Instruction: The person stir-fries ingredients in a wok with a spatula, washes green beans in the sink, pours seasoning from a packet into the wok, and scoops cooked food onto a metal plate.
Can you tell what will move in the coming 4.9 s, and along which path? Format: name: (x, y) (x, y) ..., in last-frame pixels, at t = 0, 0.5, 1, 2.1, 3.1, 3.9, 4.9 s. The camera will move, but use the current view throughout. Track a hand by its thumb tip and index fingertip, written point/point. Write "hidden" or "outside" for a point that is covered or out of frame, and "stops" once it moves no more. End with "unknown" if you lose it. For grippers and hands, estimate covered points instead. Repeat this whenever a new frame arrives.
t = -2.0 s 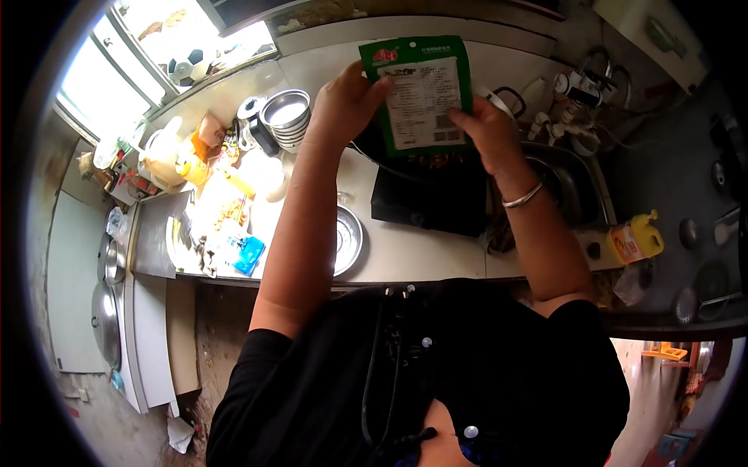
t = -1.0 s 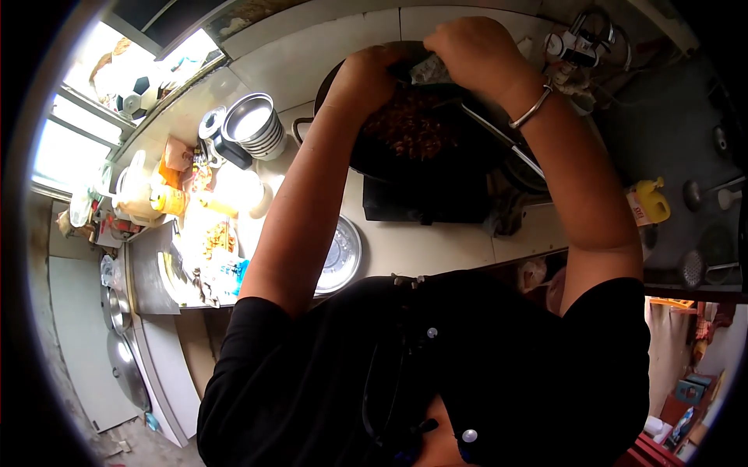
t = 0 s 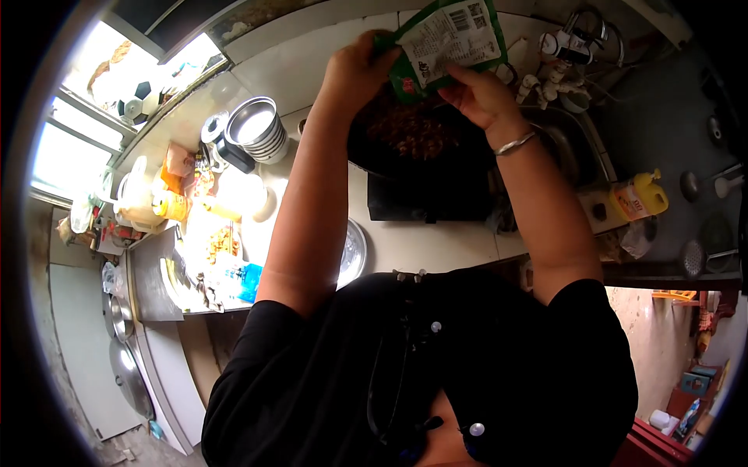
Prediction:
green seasoning packet: (446, 44) (436, 39) (435, 33) (436, 37) (430, 46) stops
left hand: (398, 55)/(390, 45) (408, 79)/(387, 65) (393, 89)/(389, 85) (397, 75)/(391, 71) (396, 75)/(387, 68) (399, 71)/(384, 64) (397, 73)/(393, 70)
right hand: (449, 66)/(443, 57) (435, 61)/(433, 52) (429, 59)/(434, 50) (429, 58)/(432, 54) (424, 71)/(424, 56) (429, 74)/(427, 63) (430, 76)/(429, 60)

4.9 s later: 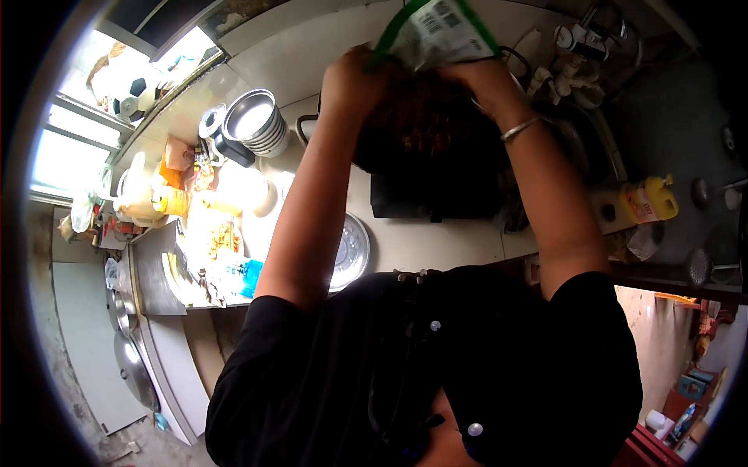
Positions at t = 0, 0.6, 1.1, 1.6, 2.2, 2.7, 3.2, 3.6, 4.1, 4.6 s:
green seasoning packet: (436, 34) (435, 39) (434, 35) (433, 42) (356, 64) (250, 185) (278, 231) (279, 244) stops
metal spatula: hidden hidden hidden hidden (507, 127) (487, 131) (441, 98) (536, 144) (528, 83) (478, 88)
stir-fried meat strips: (427, 124) (427, 124) (427, 124) (427, 124) (427, 124) (404, 122) (417, 120) (432, 135) (423, 114) (416, 129)
left hand: (401, 66)/(397, 63) (402, 79)/(391, 74) (393, 76)/(379, 69) (380, 67)/(372, 70) (290, 87)/(285, 84) (209, 218)/(205, 212) (245, 256)/(244, 255) (250, 266)/(249, 265) stops
right hand: (438, 69)/(436, 52) (436, 75)/(436, 59) (433, 70)/(437, 57) (455, 98)/(459, 95) (552, 170)/(546, 148) (551, 155)/(537, 135) (493, 130)/(478, 107) (605, 163)/(585, 136) (562, 100)/(563, 105) (546, 88)/(543, 87)

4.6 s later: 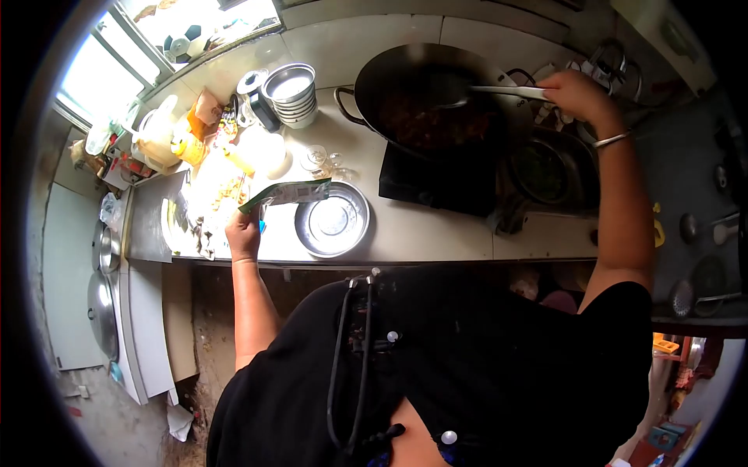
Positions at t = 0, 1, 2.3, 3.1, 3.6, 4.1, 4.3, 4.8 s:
green seasoning packet: (289, 194) (255, 211) (250, 218) (256, 213) (253, 221) stops
metal spatula: (491, 90) (492, 108) (507, 148) (497, 144) (498, 137) (527, 129) (498, 142) (452, 111)
round metal plate: (332, 219) (332, 219) (332, 219) (332, 219) (335, 219) (326, 218) (325, 217) (326, 184)
stir-fried meat strips: (432, 123) (421, 121) (412, 114) (426, 118) (421, 116) (419, 118) (421, 115) (406, 97)
left hand: (256, 207)/(255, 206) (238, 210)/(237, 213) (234, 216)/(222, 216) (245, 232)/(237, 231) (303, 235)/(300, 245) (294, 228)/(294, 234) (289, 227)/(288, 232) (286, 186)/(284, 194)
right hand: (545, 94)/(543, 95) (555, 112)/(554, 98) (540, 173)/(546, 161) (537, 167)/(542, 156) (541, 160)/(541, 141) (576, 142)/(571, 128) (562, 135)/(558, 131) (503, 134)/(500, 116)

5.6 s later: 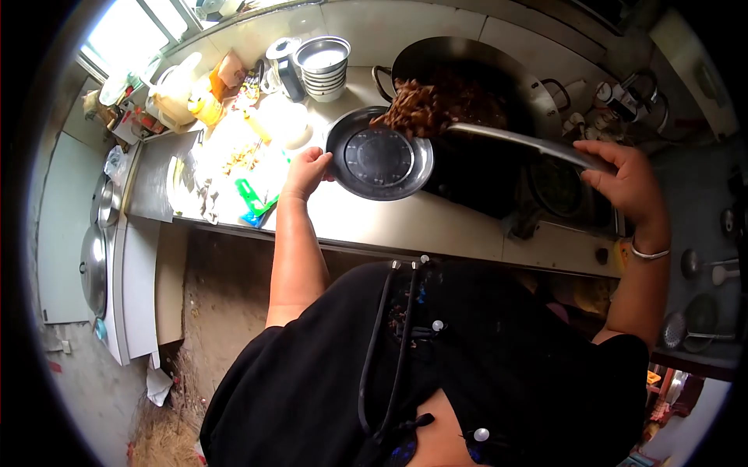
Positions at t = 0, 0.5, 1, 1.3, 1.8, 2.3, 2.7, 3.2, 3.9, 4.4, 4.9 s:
metal spatula: (497, 134) (452, 151) (499, 117) (565, 130) (493, 68) (480, 99) (489, 104) (490, 99) (523, 85) (503, 88) (489, 98)
round metal plate: (379, 153) (377, 166) (367, 178) (363, 182) (370, 177) (387, 170) (398, 173) (407, 172) (409, 175) stops
stir-fried meat strips: (415, 110) (375, 164) (368, 178) (364, 182) (372, 177) (388, 170) (399, 173) (409, 171) (411, 175) stops
left hand: (330, 153)/(326, 164) (327, 175)/(328, 186) (324, 184)/(327, 191) (320, 185)/(323, 192) (325, 179)/(327, 184) (340, 171)/(340, 181) (348, 173)/(349, 183) (361, 170)/(362, 181) (365, 172)/(363, 181) (357, 178)/(357, 185) (359, 177)/(357, 186)
right hand: (588, 173)/(580, 145) (540, 178)/(523, 153) (585, 171)/(582, 143) (605, 165)/(609, 150) (537, 72)/(535, 73) (532, 99)/(515, 85) (549, 91)/(540, 83) (594, 86)/(580, 74) (603, 88)/(595, 73) (525, 85)/(523, 78) (511, 83)/(512, 76)

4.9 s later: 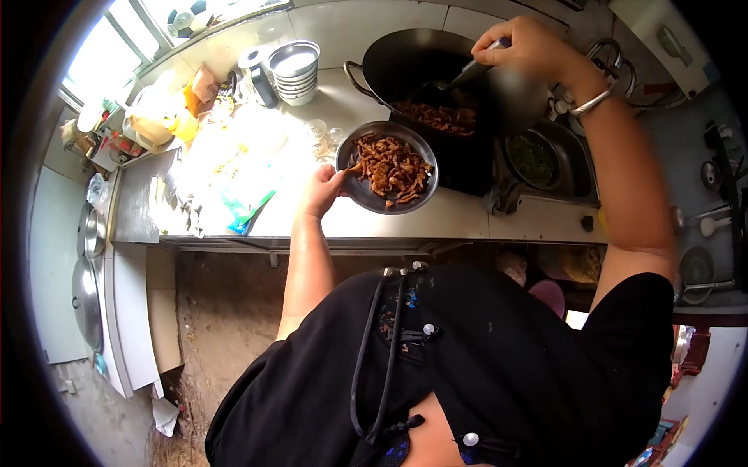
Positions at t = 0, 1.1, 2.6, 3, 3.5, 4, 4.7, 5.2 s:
metal spatula: (462, 76) (448, 65) (485, 88) (466, 74) (442, 75) (449, 51) (440, 60) (438, 64)
left hand: (343, 170)/(341, 180) (355, 167)/(354, 177) (356, 170)/(356, 180) (358, 171)/(358, 181) (361, 168)/(362, 177) (361, 167)/(361, 176) (349, 167)/(349, 176) (345, 165)/(346, 174)
right hand: (481, 59)/(481, 54) outside/(502, 7) (471, 81)/(479, 68) (459, 30)/(478, 36) outside outside (428, 41)/(445, 34) outside/(468, 8)

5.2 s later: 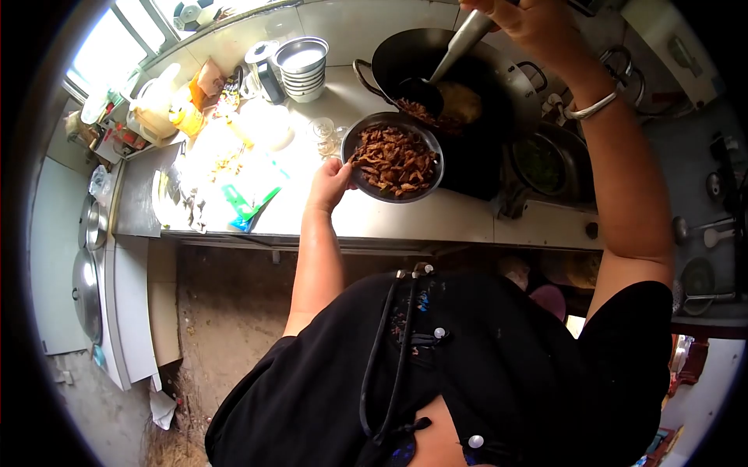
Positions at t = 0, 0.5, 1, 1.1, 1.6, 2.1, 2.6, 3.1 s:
metal spatula: (448, 61) (435, 49) (483, 71) (480, 81) (471, 92) (462, 73) (459, 58) (491, 64)
round metal plate: (393, 158) (397, 157) (401, 165) (399, 166) (401, 165) (405, 162) (408, 161) (412, 161)
stir-fried meat strips: (394, 160) (400, 158) (401, 167) (400, 168) (401, 168) (405, 164) (410, 162) (413, 165)
left hand: (350, 162)/(351, 171) (356, 160)/(357, 170) (357, 167)/(356, 177) (356, 169)/(354, 179) (358, 169)/(356, 179) (362, 165)/(361, 175) (368, 162)/(367, 173) (371, 166)/(369, 174)
right hand: outside/(479, 5) outside (476, 46)/(496, 35) (467, 66)/(484, 53) (451, 90)/(463, 66) (470, 20)/(481, 25) outside (492, 37)/(511, 34)

